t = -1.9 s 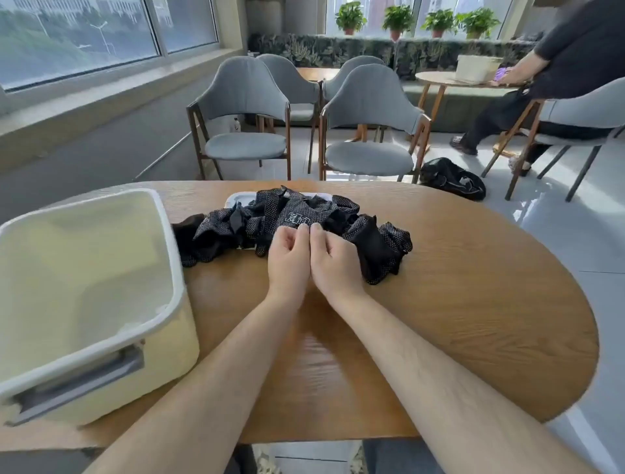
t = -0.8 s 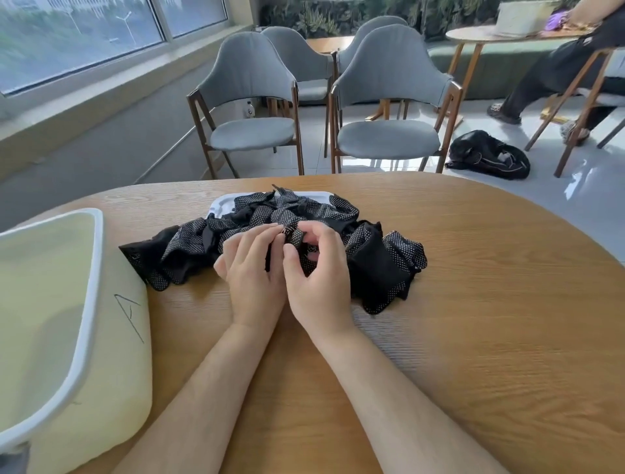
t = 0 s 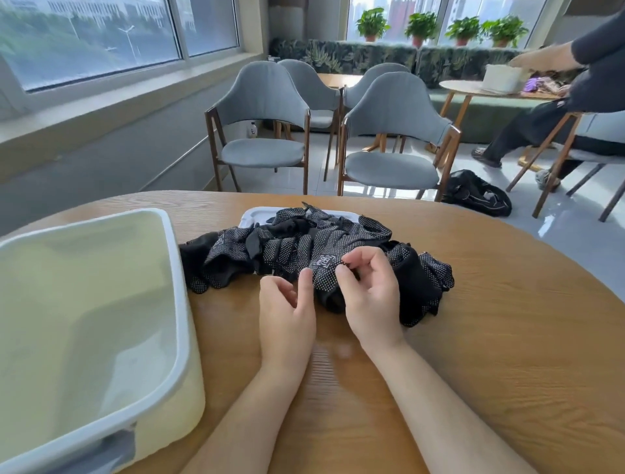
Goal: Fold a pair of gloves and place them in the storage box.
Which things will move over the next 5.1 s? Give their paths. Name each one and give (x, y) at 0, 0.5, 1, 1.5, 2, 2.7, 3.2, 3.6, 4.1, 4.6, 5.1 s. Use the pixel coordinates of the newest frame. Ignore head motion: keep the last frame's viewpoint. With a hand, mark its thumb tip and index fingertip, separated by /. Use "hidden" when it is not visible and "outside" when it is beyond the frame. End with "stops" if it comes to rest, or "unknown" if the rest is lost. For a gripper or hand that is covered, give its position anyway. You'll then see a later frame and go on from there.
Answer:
black dotted work glove: (324, 269) (324, 265) (357, 273) (359, 325) (364, 257) (342, 367) (343, 378) stops
black dotted work glove: hidden hidden hidden hidden hidden (335, 262) (335, 262) (334, 258) (346, 254) (366, 278) (359, 248)
left hand: (306, 271)/(296, 290) (310, 275)/(295, 257) (326, 288)/(351, 255) (365, 288)/(364, 285) (350, 234)/(352, 223) (359, 406)/(355, 344) (331, 295)/(324, 282) (321, 271)/(315, 259) (334, 234)/(337, 226) (346, 212)/(341, 205) (336, 227)/(335, 220)
right hand: (340, 269)/(345, 262) (335, 278)/(341, 267) (356, 278)/(359, 231) (378, 291)/(393, 278) (387, 243)/(382, 234) (356, 373)/(352, 352) (353, 295)/(350, 287) (346, 251)/(344, 244) (356, 236)/(353, 224) (384, 212)/(379, 215) (378, 231)/(370, 222)

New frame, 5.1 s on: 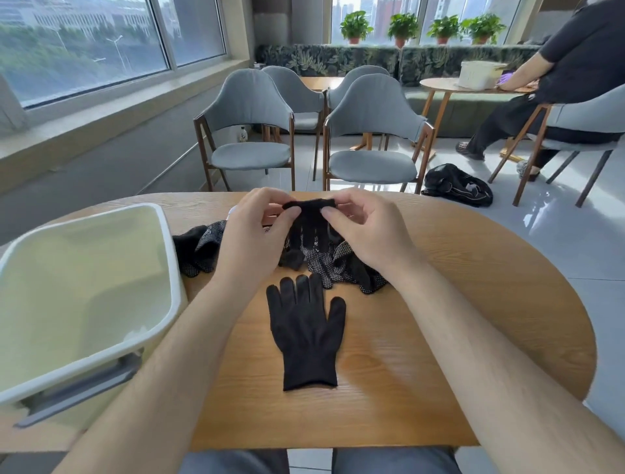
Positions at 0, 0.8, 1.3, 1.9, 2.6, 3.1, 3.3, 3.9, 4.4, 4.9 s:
black dotted work glove: (310, 225) (304, 327) (306, 309) (321, 288) (306, 278) (308, 324) (318, 332) (319, 335) stops
left hand: (293, 210)/(292, 204) (298, 379)/(290, 374) (304, 330)/(301, 323) (311, 257)/(309, 262) (290, 326)/(292, 316) (305, 375)/(298, 373) (329, 330)/(326, 323) (326, 331)/(322, 321) stops
right hand: (328, 212)/(322, 205) (329, 373)/(325, 369) (319, 341)/(323, 324) (332, 253)/(343, 264) (333, 321)/(322, 307) (353, 315)/(342, 307) (330, 304)/(336, 302) (335, 305)/(334, 295) (320, 295)/(323, 286) (320, 286)/(318, 274)

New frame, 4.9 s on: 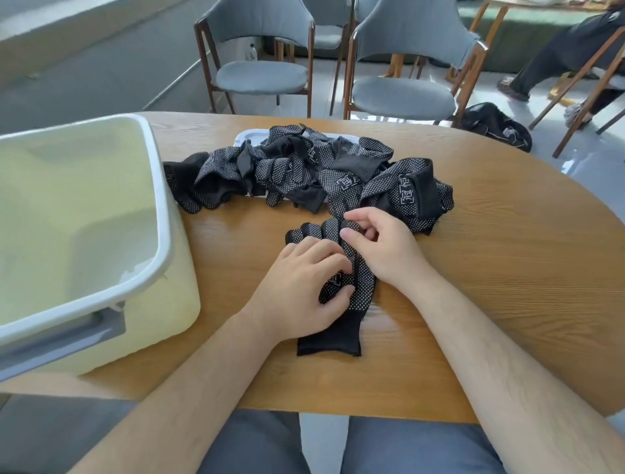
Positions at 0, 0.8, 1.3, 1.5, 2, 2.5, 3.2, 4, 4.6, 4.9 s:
black dotted work glove: (342, 288) (343, 290) (343, 292) (340, 292) (338, 291) (337, 293) (334, 292) stops
left hand: (350, 287)/(346, 273) (351, 284)/(346, 277) (351, 299)/(342, 286) (348, 298)/(338, 286) (337, 294)/(327, 280) (336, 294)/(327, 282) (325, 308)/(316, 287) (317, 282)/(314, 257) (332, 331)/(328, 305) (337, 346)/(331, 321)
right hand: (345, 230)/(343, 216) (346, 231)/(347, 217) (330, 228)/(332, 205) (329, 230)/(328, 206) (319, 223)/(318, 214) (300, 230)/(302, 231) (291, 227)/(287, 225) (337, 226)/(334, 225) (355, 289)/(355, 277) (354, 300)/(352, 284)

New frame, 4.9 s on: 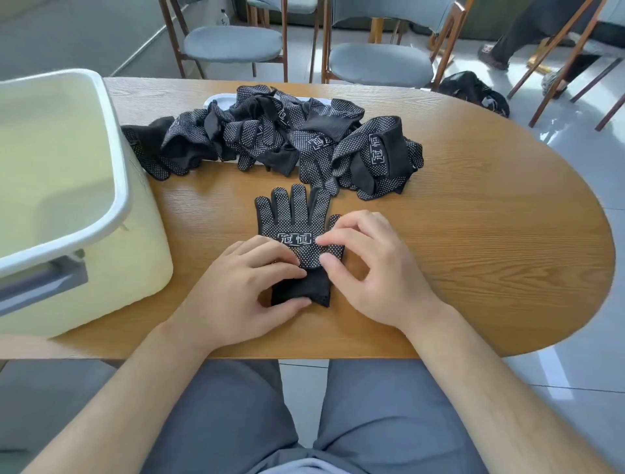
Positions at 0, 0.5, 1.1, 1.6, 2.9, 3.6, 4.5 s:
black dotted work glove: (301, 246) (299, 239) (297, 234) (299, 231) (309, 231) (310, 222) (301, 124)
left hand: (309, 297)/(303, 275) (305, 287)/(299, 267) (289, 252)/(288, 230) (283, 269)/(285, 248) (299, 216)/(294, 202) (308, 239)/(296, 207) (287, 112)/(277, 93)
right hand: (325, 252)/(323, 239) (315, 278)/(322, 266) (311, 248)/(316, 240) (318, 258)/(318, 240) (326, 217)/(327, 212) (320, 207)/(329, 200) (330, 112)/(340, 111)

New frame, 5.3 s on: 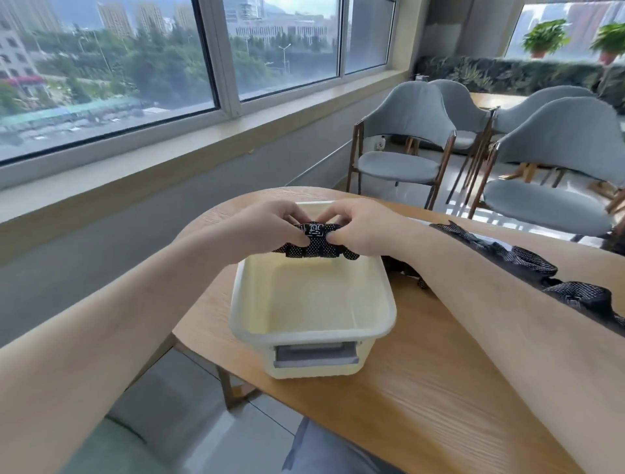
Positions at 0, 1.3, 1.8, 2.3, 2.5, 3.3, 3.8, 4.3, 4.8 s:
black dotted work glove: (316, 242) hidden (303, 267) stops
black dotted work glove: (569, 314) (569, 314) (569, 314) (569, 314) (569, 314) (549, 315) (538, 329) (530, 281) (502, 361)

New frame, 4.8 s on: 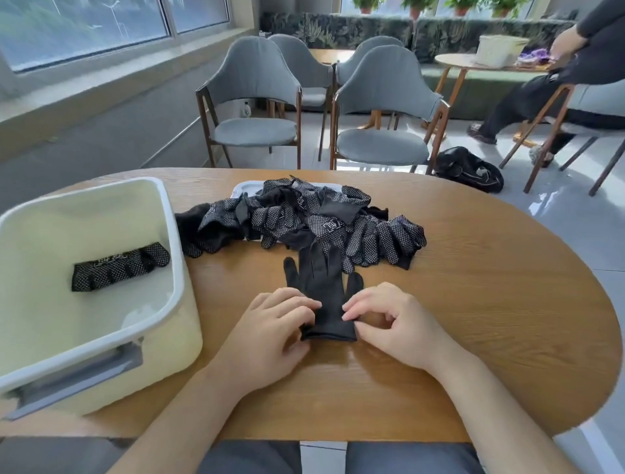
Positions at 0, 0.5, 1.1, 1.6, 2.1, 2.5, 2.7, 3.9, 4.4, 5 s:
black dotted work glove: (323, 295) (335, 321) (335, 321) (335, 321) (335, 321) (335, 321) (335, 321) (335, 321) hidden hidden
black dotted work glove: (398, 240) (398, 240) (412, 224) (385, 222) (341, 252) (333, 208) (333, 231) (322, 312) (323, 302) (346, 249)
left hand: (304, 345)/(309, 330) (318, 301)/(339, 295) (395, 239)/(388, 208) (363, 205)/(364, 201) (327, 199)/(325, 200) (319, 183)/(317, 175) (317, 253)/(317, 248) (320, 379)/(313, 365) (324, 347)/(310, 339) (346, 206)/(327, 219)
right hand: (357, 326)/(345, 323) (394, 257)/(388, 253) (435, 217)/(435, 212) (433, 212)/(424, 187) (358, 202)/(358, 211) (355, 179)/(348, 172) (354, 245)/(345, 234) (350, 362)/(346, 362) (344, 335)/(338, 326) (368, 204)/(371, 212)

